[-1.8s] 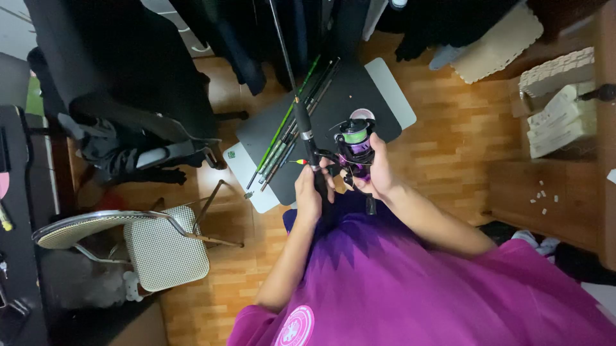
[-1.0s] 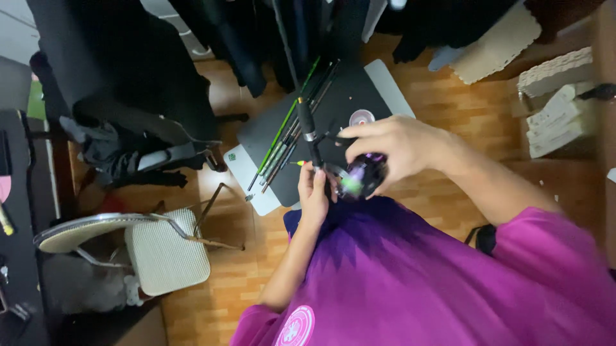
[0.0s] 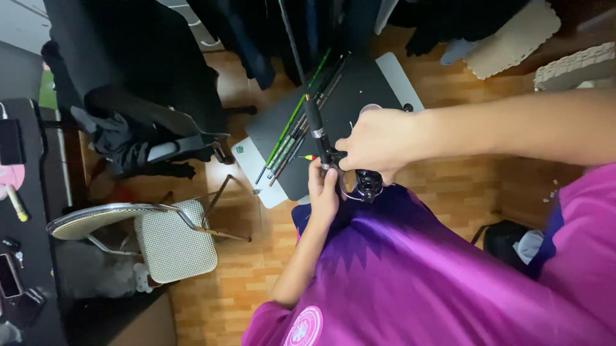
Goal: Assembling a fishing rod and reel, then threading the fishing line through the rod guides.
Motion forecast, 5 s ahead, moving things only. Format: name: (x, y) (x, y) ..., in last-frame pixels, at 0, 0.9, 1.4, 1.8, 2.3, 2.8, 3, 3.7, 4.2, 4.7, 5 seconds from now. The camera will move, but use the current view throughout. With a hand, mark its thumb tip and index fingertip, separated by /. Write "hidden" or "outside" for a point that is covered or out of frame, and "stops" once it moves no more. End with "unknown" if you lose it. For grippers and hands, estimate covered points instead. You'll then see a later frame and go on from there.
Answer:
black fishing rod: (313, 116) (322, 122) (325, 129) (324, 131) (328, 125) (325, 125) (325, 123) (326, 121) stops
purple and black spinning reel: (367, 181) (370, 182) (374, 196) (377, 194) (377, 184) (378, 180) (376, 180) (373, 177) stops
left hand: (332, 168)/(330, 160) (333, 174)/(347, 174) (355, 178)/(351, 184) (354, 177)/(351, 183) (350, 177)/(355, 177) (340, 176)/(344, 172) (340, 177)/(342, 170) (344, 175)/(341, 171) (345, 173)/(339, 169) (328, 171)/(348, 175) (325, 174)/(343, 169)
right hand: (388, 182)/(362, 156) (395, 187)/(356, 183) (399, 194)/(367, 179) (402, 195)/(360, 181) (403, 188)/(369, 171) (403, 178)/(370, 165) (401, 179)/(367, 164) (400, 185)/(364, 166) (398, 182)/(363, 162) (394, 185)/(360, 166) (394, 182)/(365, 161)

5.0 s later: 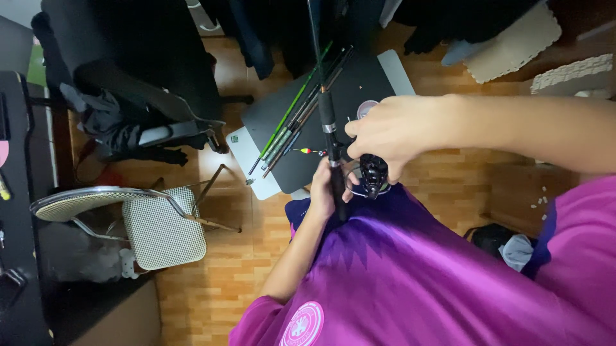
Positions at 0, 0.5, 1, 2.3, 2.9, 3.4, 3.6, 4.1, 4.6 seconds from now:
black fishing rod: (325, 109) (326, 109) (317, 116) (303, 116) (322, 116) (336, 104) (343, 103) (343, 110) (348, 116)
purple and black spinning reel: (372, 169) (373, 171) (374, 175) (375, 150) (351, 128) (350, 123) (344, 123) (336, 131) (339, 135)
left hand: (324, 166)/(342, 162) (336, 172)/(336, 166) (318, 165)/(345, 166) (314, 166)/(333, 166) (327, 171)/(338, 169) (341, 159)/(343, 159) (345, 159)/(344, 158) (348, 165)/(344, 161) (329, 139)/(327, 133)
right hand: (395, 177)/(367, 155) (397, 178)/(363, 159) (396, 178)/(359, 167) (391, 144)/(354, 142) (369, 124)/(348, 126) (351, 72)/(334, 50) (344, 69)/(332, 67) (340, 76)/(332, 80) (344, 82)/(336, 87)

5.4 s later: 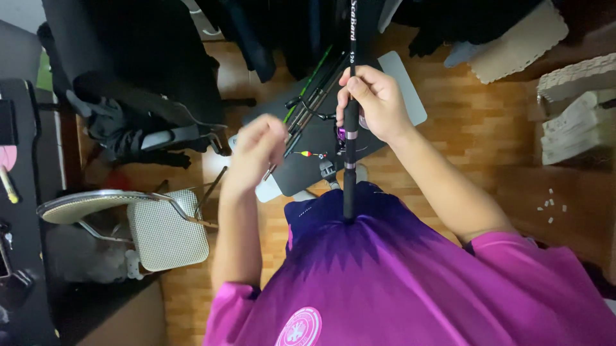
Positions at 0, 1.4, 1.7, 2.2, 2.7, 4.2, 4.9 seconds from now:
black fishing rod: (351, 117) (341, 125) (316, 125) (308, 133) (312, 131) (321, 129) (320, 130)
purple and black spinning reel: (344, 137) (339, 129) (336, 121) (342, 121) (341, 123) (345, 125) (345, 126)
left hand: (280, 128)/(282, 139) (360, 165)/(341, 146) (337, 152)/(332, 140) (329, 156)/(324, 136) (330, 156)/(327, 136) (336, 153)/(334, 137) (337, 154)/(333, 135)
right hand: (351, 81)/(343, 87) (338, 96)/(334, 103) (310, 97)/(302, 92) (348, 127)/(347, 117) (346, 127)/(351, 122) (356, 127)/(357, 121) (355, 124)/(357, 119)

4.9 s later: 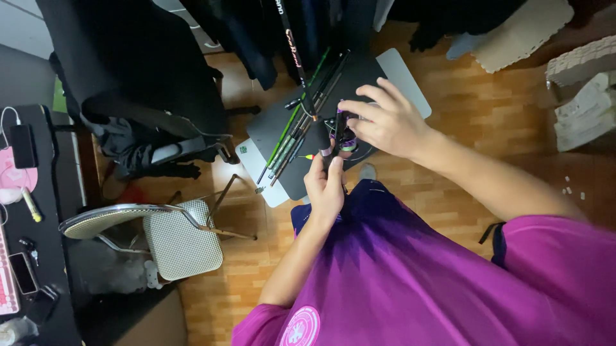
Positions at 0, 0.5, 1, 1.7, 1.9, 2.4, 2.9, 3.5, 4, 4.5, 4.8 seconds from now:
black fishing rod: (321, 136) (320, 135) (316, 132) (312, 132) (310, 131) (313, 129) (310, 126) (312, 126) (304, 129) (331, 147) (346, 147)
purple and black spinning reel: (345, 131) (344, 131) (340, 129) (340, 128) (339, 130) (343, 129) (339, 131) (338, 124) (334, 127) (347, 133) (338, 147)
left hand: (338, 158)/(334, 140) (337, 158)/(333, 140) (334, 156)/(331, 139) (330, 155)/(327, 137) (329, 154)/(328, 137) (330, 153)/(329, 136) (329, 151)/(328, 135) (329, 151)/(327, 134) (324, 152)/(321, 136) (347, 168)/(344, 151) (359, 171)/(355, 156)
right hand: (354, 128)/(356, 123) (353, 132)/(357, 124) (346, 127)/(347, 123) (350, 126)/(347, 122) (348, 126)/(344, 120) (359, 123)/(363, 121) (346, 126)/(348, 118) (355, 119)/(358, 115) (348, 133)/(346, 128) (346, 97)/(341, 89) (335, 140)/(349, 125)

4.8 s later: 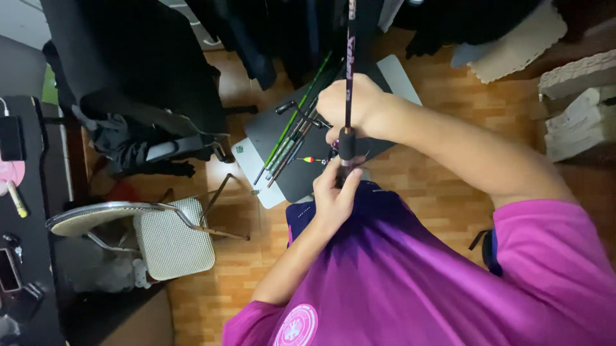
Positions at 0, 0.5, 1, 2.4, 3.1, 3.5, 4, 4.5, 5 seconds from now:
black fishing rod: (346, 144) (327, 138) (355, 142) (328, 154) (349, 156) (344, 151) (343, 151) (365, 168) (332, 164)
purple and black spinning reel: (339, 144) (337, 128) (343, 135) (336, 129) (346, 130) (348, 124) (339, 121) (368, 133) (347, 127)
left hand: (358, 168)/(355, 154) (344, 163)/(341, 148) (364, 168)/(360, 155) (344, 174)/(341, 160) (357, 172)/(356, 159) (355, 170)/(355, 160) (355, 170)/(352, 157) (370, 184)/(366, 167) (348, 177)/(349, 166)
right hand: (336, 137)/(350, 122) (317, 99)/(317, 100) (330, 128)/(346, 119) (381, 61)/(390, 65) (309, 120)/(333, 105) (323, 120)/(321, 113) (298, 57)/(298, 59) (120, 21)/(102, 30) (332, 22)/(319, 7)

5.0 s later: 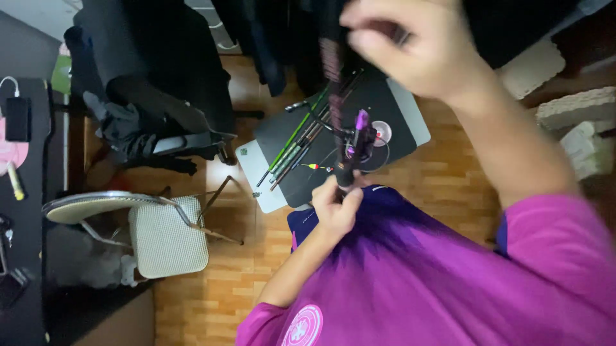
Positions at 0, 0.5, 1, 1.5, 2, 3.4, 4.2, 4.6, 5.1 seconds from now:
black fishing rod: (344, 175) (334, 179) (364, 197) (349, 183) (302, 169) (295, 215) (280, 224) (242, 177) (253, 180)
purple and black spinning reel: (360, 139) (344, 142) (363, 150) (358, 145) (349, 149) (342, 162) (362, 188) (333, 146) (325, 128)
left hand: (358, 188)/(359, 177) (349, 188)/(348, 177) (329, 169)/(329, 162) (338, 185)/(345, 173) (339, 180)/(335, 153) (330, 209)/(330, 203) (329, 224)/(325, 218) (307, 201)/(320, 181) (315, 184)/(312, 171)
right hand: (362, 41)/(352, 26) (361, 117)/(347, 99) (375, 135)/(351, 141) (363, 128)/(344, 134) (347, 128)/(341, 127) (429, 132)/(423, 133) (311, 133)/(310, 148) (327, 147)/(327, 133) (321, 174)/(319, 177)

